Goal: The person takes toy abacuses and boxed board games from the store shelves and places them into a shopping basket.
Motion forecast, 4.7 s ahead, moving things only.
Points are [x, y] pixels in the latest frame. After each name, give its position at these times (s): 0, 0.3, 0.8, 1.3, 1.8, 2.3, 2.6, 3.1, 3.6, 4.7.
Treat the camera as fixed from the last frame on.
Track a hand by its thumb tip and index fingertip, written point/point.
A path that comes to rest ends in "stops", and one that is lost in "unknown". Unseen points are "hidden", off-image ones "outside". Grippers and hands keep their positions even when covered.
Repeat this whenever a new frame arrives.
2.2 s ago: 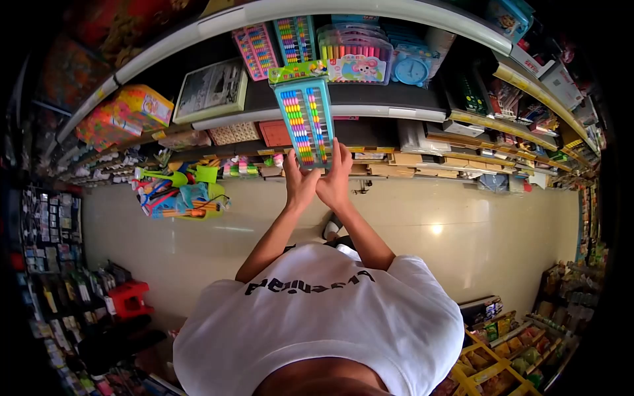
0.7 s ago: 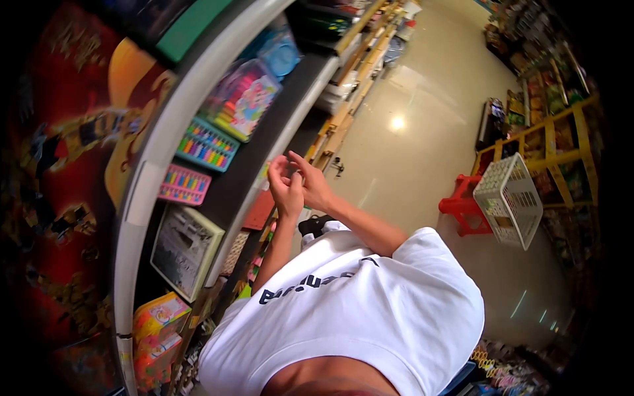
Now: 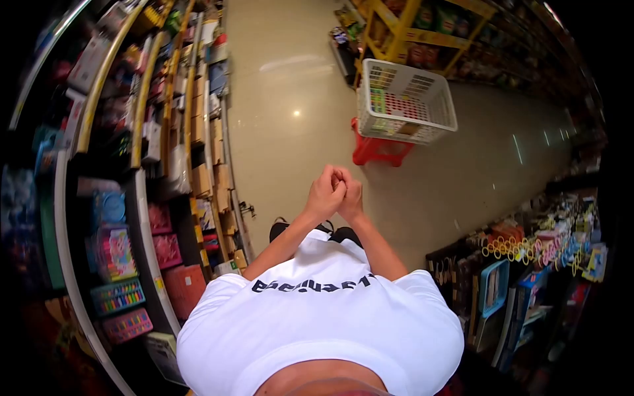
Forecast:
green toy abacus: [377, 101] [377, 101] [377, 101] [377, 101] [374, 90] [369, 94] [378, 87] [374, 67] [278, 198] [156, 292]
left hand: [342, 182]/[339, 179] [359, 177]/[354, 174] [396, 126]/[390, 126] [397, 96]/[391, 99] [389, 100]/[370, 102] [383, 103]/[364, 107] [392, 98]/[370, 98] [395, 94]/[367, 87] [337, 202]/[307, 217] [175, 283]/[166, 301]
right hand: [331, 182]/[335, 173] [351, 175]/[355, 174] [393, 119]/[393, 117] [397, 85]/[398, 83] [388, 103]/[390, 100] [378, 109]/[376, 109] [388, 99]/[384, 98] [388, 99]/[385, 92] [334, 209]/[314, 188] [176, 289]/[152, 275]

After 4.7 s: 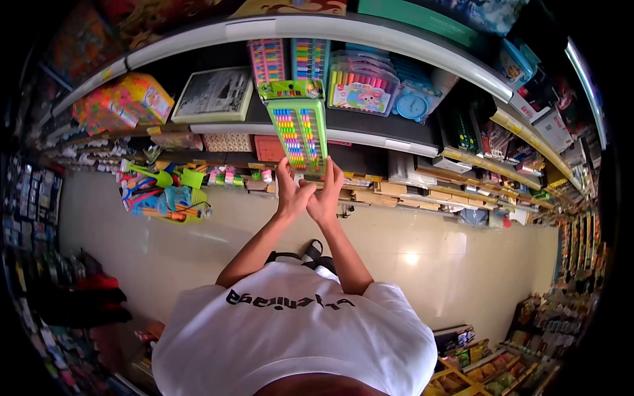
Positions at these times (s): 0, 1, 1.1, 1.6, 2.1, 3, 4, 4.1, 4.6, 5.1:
green toy abacus: [299, 134] [305, 86] [303, 86] [304, 65] [312, 87] stops
green toy abacus: hidden hidden hidden hidden [389, 364] [389, 364] [398, 361] [397, 360] [403, 370] [424, 392]
left hand: [312, 185]/[292, 158] [299, 92]/[288, 80] [297, 88]/[287, 78] [296, 101]/[288, 83] [356, 282]/[369, 275] [374, 381]/[374, 378] [384, 367]/[385, 353] [379, 362]/[381, 348] [387, 373]/[390, 358] [402, 390]/[410, 375]
right hand: [305, 183]/[330, 160] [294, 89]/[320, 77] [292, 89]/[318, 78] [289, 102]/[313, 89] [350, 285]/[372, 280] [373, 376]/[381, 375] [381, 364]/[380, 366] [383, 363]/[381, 365] [387, 370]/[387, 368] [406, 390]/[409, 384]

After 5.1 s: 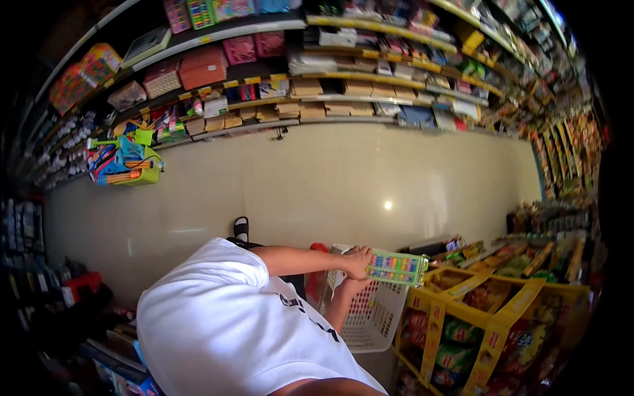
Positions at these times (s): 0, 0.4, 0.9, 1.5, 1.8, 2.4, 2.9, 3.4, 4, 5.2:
green toy abacus: [395, 267] [297, 148] [147, 111] [160, 63] [184, 24] [191, 6] stops
left hand: [364, 275]/[368, 251] [267, 190]/[263, 157] [156, 143]/[150, 137] [164, 90]/[160, 84] [183, 47]/[177, 42] [188, 13]/[182, 11] [187, 13]/[184, 10] [198, 37]/[205, 26] [219, 198]/[242, 192] [326, 254]/[331, 253]
right hand: [365, 268]/[371, 263] [251, 186]/[282, 174] [143, 149]/[140, 124] [157, 90]/[164, 65] [176, 42]/[190, 24] [183, 12]/outside [180, 12]/[200, 0] [190, 35]/[209, 20] [217, 190]/[231, 200] [328, 250]/[333, 250]

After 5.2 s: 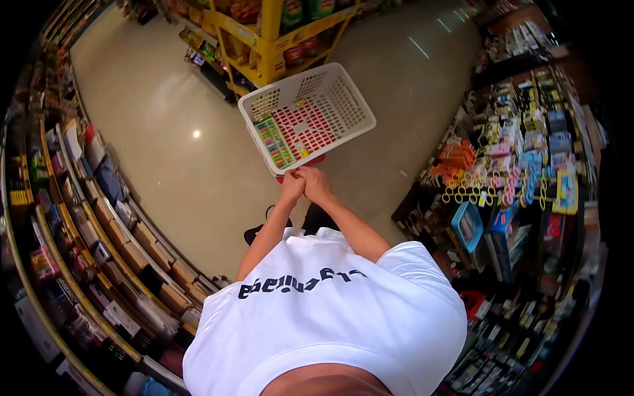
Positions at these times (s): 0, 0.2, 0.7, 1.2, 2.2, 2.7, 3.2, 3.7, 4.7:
green toy abacus: [275, 143] [275, 143] [272, 130] [270, 128] [246, 136] [249, 329] [287, 372] outside outside
left hand: [305, 176]/[298, 170] [298, 160]/[288, 157] [291, 137]/[272, 146] [286, 129]/[270, 141] [297, 165]/[264, 182] [297, 325]/[283, 341] [313, 360]/[309, 368] [281, 395]/outside outside
right hand: [302, 179]/[298, 173] [297, 162]/[292, 156] [290, 144]/[287, 145] [284, 141]/[282, 140] [290, 176]/[283, 162] [301, 330]/[276, 330] [317, 364]/[300, 376] outside outside

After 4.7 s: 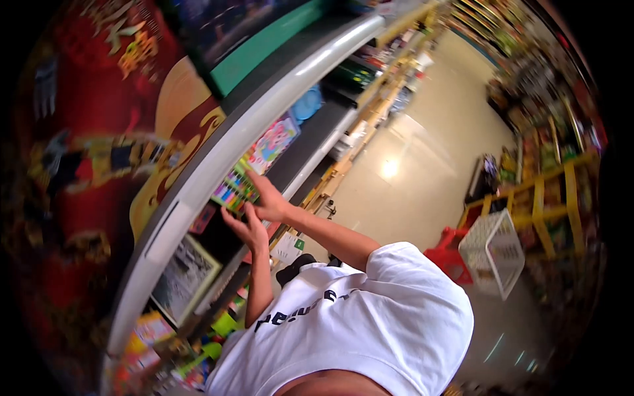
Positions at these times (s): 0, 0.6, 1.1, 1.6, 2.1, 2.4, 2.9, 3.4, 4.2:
green toy abacus: hidden hidden hidden [472, 237] [472, 237] [472, 237] [472, 237] [475, 229] [490, 234]
left hand: [247, 205]/[225, 205] [248, 207]/[224, 202] [359, 228]/[347, 216] [473, 279]/[472, 270] [492, 280]/[487, 277] [488, 268]/[486, 266] [494, 249]/[494, 243] [483, 239]/[473, 231] [490, 240]/[485, 232]
right hand: [249, 206]/[249, 171] [251, 204]/[248, 169] [401, 281]/[411, 270] [461, 294]/[468, 293] [491, 280]/[499, 273] [495, 267]/[497, 260] [495, 249]/[496, 245] [473, 244]/[471, 242] [488, 239]/[483, 237]

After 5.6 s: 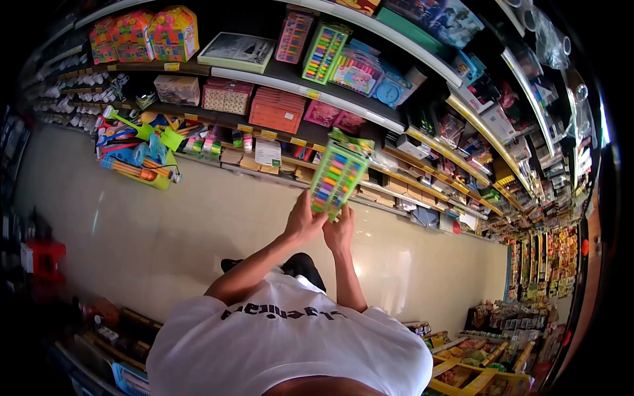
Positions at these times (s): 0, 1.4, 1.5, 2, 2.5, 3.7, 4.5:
green toy abacus: [338, 178] [321, 52] [317, 53] [312, 59] stops
left hand: [325, 213]/[315, 196] [309, 62]/[305, 49] [304, 63]/[301, 49] [299, 66]/[298, 55] [299, 62]/[296, 53] [342, 190]/[343, 188] [380, 172]/[379, 170]
right hand: [325, 214]/[339, 203] [318, 65]/[329, 52] [316, 64]/[327, 52] [314, 64]/[325, 53] [312, 65]/[330, 56] [346, 231]/[356, 238] [403, 190]/[410, 189]

